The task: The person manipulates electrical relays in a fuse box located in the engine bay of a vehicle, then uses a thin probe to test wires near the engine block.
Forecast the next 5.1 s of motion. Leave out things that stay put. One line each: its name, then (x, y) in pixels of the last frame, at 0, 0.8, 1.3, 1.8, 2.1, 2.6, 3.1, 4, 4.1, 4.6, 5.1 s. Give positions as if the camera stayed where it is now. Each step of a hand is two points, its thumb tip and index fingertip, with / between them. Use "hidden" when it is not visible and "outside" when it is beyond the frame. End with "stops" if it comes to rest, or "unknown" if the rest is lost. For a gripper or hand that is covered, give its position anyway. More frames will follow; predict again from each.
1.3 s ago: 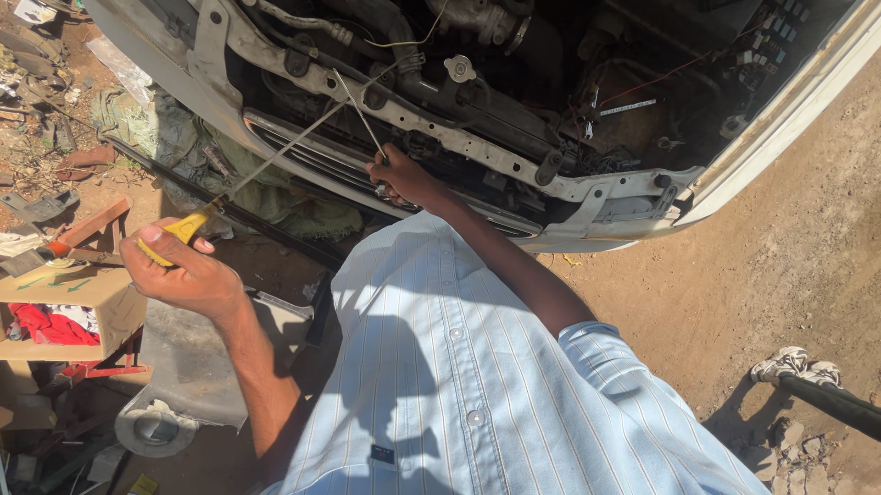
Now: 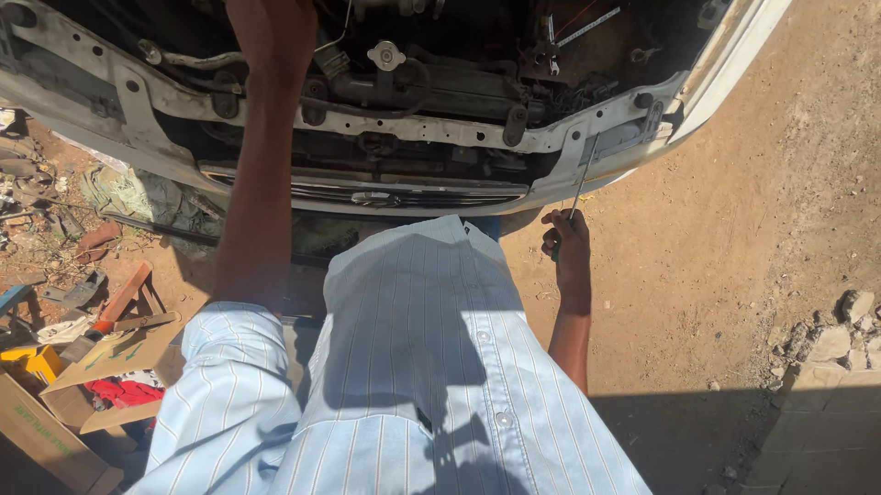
long thin screwdriver: (580, 188) (560, 201) (558, 180) (514, 167) (525, 174) (496, 165) (468, 172) (561, 156) (580, 155) (624, 50) (624, 50)
right hand: (556, 216)/(557, 219) (530, 236)/(532, 242) (528, 228)/(533, 234) (500, 209)/(497, 221) (509, 205)/(514, 193) (500, 187)/(499, 173) (482, 189)/(483, 174) (551, 199)/(551, 187) (561, 190)/(563, 178) (568, 82)/(585, 74) (549, 99)/(567, 86)

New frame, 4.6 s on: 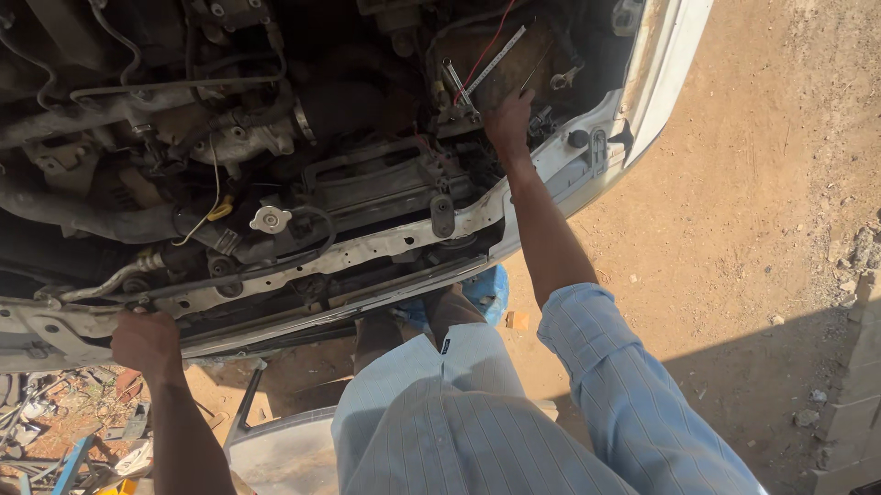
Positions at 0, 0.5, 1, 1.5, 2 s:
long thin screwdriver: (529, 80) (534, 69) (538, 81) (485, 147) (485, 147)
left hand: (144, 305)/(138, 318) (148, 289)/(142, 300) (147, 289)/(138, 296) (149, 301)/(143, 304) (160, 292)/(119, 298)
right hand: (492, 104)/(510, 88) (481, 122)/(497, 101) (506, 109)/(515, 104) (605, 87)/(601, 79) (437, 285)/(433, 281)

